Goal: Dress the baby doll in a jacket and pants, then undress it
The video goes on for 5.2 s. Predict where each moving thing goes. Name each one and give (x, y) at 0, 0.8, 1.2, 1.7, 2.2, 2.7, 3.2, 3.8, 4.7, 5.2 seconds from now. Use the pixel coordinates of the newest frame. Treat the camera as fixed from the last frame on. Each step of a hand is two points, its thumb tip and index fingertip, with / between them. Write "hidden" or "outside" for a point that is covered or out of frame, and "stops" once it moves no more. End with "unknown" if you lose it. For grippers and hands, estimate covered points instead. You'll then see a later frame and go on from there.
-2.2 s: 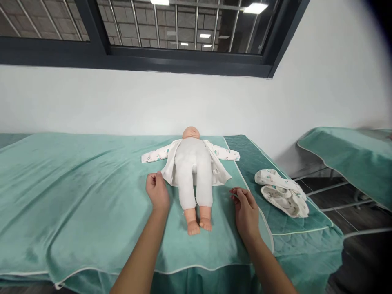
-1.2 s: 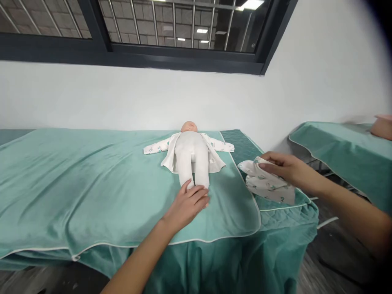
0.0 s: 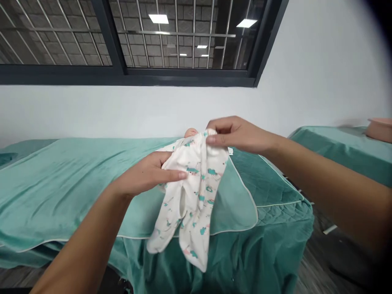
white printed baby pants: (193, 188) (191, 179) (191, 186) (197, 187) (193, 188) (200, 195) (202, 198) (199, 179) (211, 174) (209, 169)
left hand: (186, 177)/(186, 171) (194, 157)/(197, 157) (198, 168)/(198, 160) (199, 179)/(202, 173) (199, 170)/(202, 169) (203, 182)/(204, 180) (210, 186)/(211, 187) (204, 164)/(202, 164) (198, 183)/(208, 165) (196, 171)/(202, 160)
right hand: (205, 144)/(207, 147) (201, 149)/(203, 156) (200, 163)/(194, 169) (208, 148)/(197, 150) (200, 168)/(195, 165) (206, 187)/(203, 187) (210, 187)/(206, 184) (212, 174)/(209, 174) (222, 166)/(216, 165) (221, 164)/(218, 162)

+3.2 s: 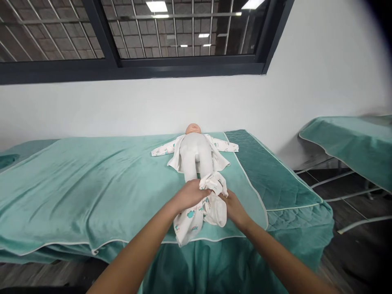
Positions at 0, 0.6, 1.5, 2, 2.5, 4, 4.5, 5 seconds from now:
white printed baby pants: (204, 206) (199, 185) (212, 180) (210, 174) (200, 173) (196, 171) stops
left hand: (213, 190)/(214, 190) (206, 165)/(204, 165) (200, 185)/(210, 164) (197, 172)/(204, 159) (196, 168)/(197, 158) (191, 163)/(191, 163) (191, 158)/(189, 157) (188, 159)/(190, 160)
right hand: (214, 190)/(209, 186) (215, 175)/(212, 174) (226, 165)/(220, 164) (225, 164)/(222, 161) (215, 160)/(210, 153) (197, 149)/(196, 152) (193, 156)/(191, 153) (196, 151)/(194, 150)

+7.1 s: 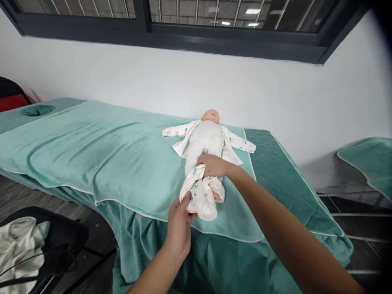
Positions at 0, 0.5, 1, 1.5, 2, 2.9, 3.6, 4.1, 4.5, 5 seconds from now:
white printed baby pants: (202, 191) (199, 186) (198, 181) (200, 185) (198, 181) (200, 175) stops
left hand: (189, 192)/(193, 189) (187, 179)/(187, 185) (181, 175)/(182, 173) (188, 188)/(188, 176) (179, 162)/(183, 158) (184, 163)/(183, 168) (179, 154)/(179, 155) (182, 135)/(182, 137) (183, 136)/(180, 139) (172, 131)/(171, 131)
right hand: (198, 178)/(199, 170) (193, 175)/(200, 174) (194, 168)/(195, 168) (200, 173)/(196, 167) (197, 174)/(195, 169) (198, 159)/(196, 158) (199, 158)/(200, 155) (231, 145)/(233, 146) (226, 146)/(229, 152) (244, 142)/(237, 141)

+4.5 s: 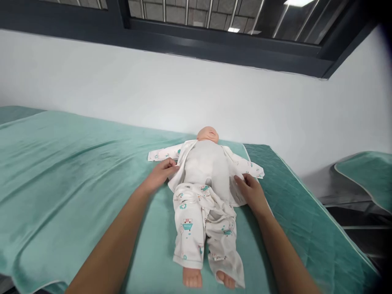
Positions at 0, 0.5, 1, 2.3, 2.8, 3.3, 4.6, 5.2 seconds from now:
white printed baby pants: (205, 225) (205, 225) (205, 225) (205, 221) (204, 220) (204, 220) (207, 233) (209, 231)
left hand: (178, 167)/(173, 170) (163, 160)/(161, 158) (146, 173)/(151, 171) (181, 193)/(182, 194) (187, 197)/(189, 182) (184, 198)/(183, 197) (185, 206)/(187, 202) (187, 215)/(187, 213)
right hand: (235, 177)/(238, 183) (260, 173)/(248, 170) (257, 185)/(257, 177) (233, 197)/(229, 200) (229, 200)/(225, 204) (231, 205)/(228, 210) (230, 217)/(234, 213) (231, 198)/(235, 203)

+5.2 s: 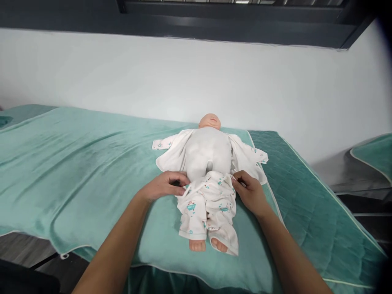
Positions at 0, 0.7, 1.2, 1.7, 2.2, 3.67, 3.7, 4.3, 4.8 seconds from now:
white printed baby pants: (208, 207) (206, 198) (207, 197) (207, 201) (207, 193) stops
left hand: (187, 193)/(188, 192) (181, 165)/(180, 162) (185, 167)/(186, 164) (186, 172)/(184, 173) (183, 148)/(181, 150) (190, 140)/(185, 143) (190, 141)/(185, 143) (189, 155)/(189, 153) (186, 155)/(186, 151)
right hand: (230, 179)/(234, 184) (228, 162)/(233, 165) (228, 164)/(228, 165) (226, 173)/(228, 168) (228, 165)/(228, 164) (228, 145)/(232, 148) (229, 144)/(232, 148) (229, 158)/(231, 154) (231, 157)/(232, 153)

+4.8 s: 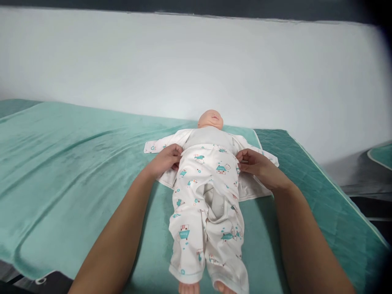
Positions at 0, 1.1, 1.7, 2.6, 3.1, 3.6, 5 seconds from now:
white printed baby pants: (206, 209) (209, 207) (207, 207) (206, 207) (206, 207) (207, 207) (206, 201)
left hand: (183, 161)/(183, 156) (189, 162)/(196, 153) (183, 149)/(186, 143) (194, 148)/(195, 147) (195, 149)/(195, 148) (195, 147)/(194, 148) (196, 135)/(194, 137)
right hand: (237, 165)/(238, 159) (234, 162)/(236, 156) (233, 151)/(233, 149) (230, 150)/(224, 151) (224, 153)/(225, 150) (223, 154)/(226, 152) (220, 139)/(222, 143)

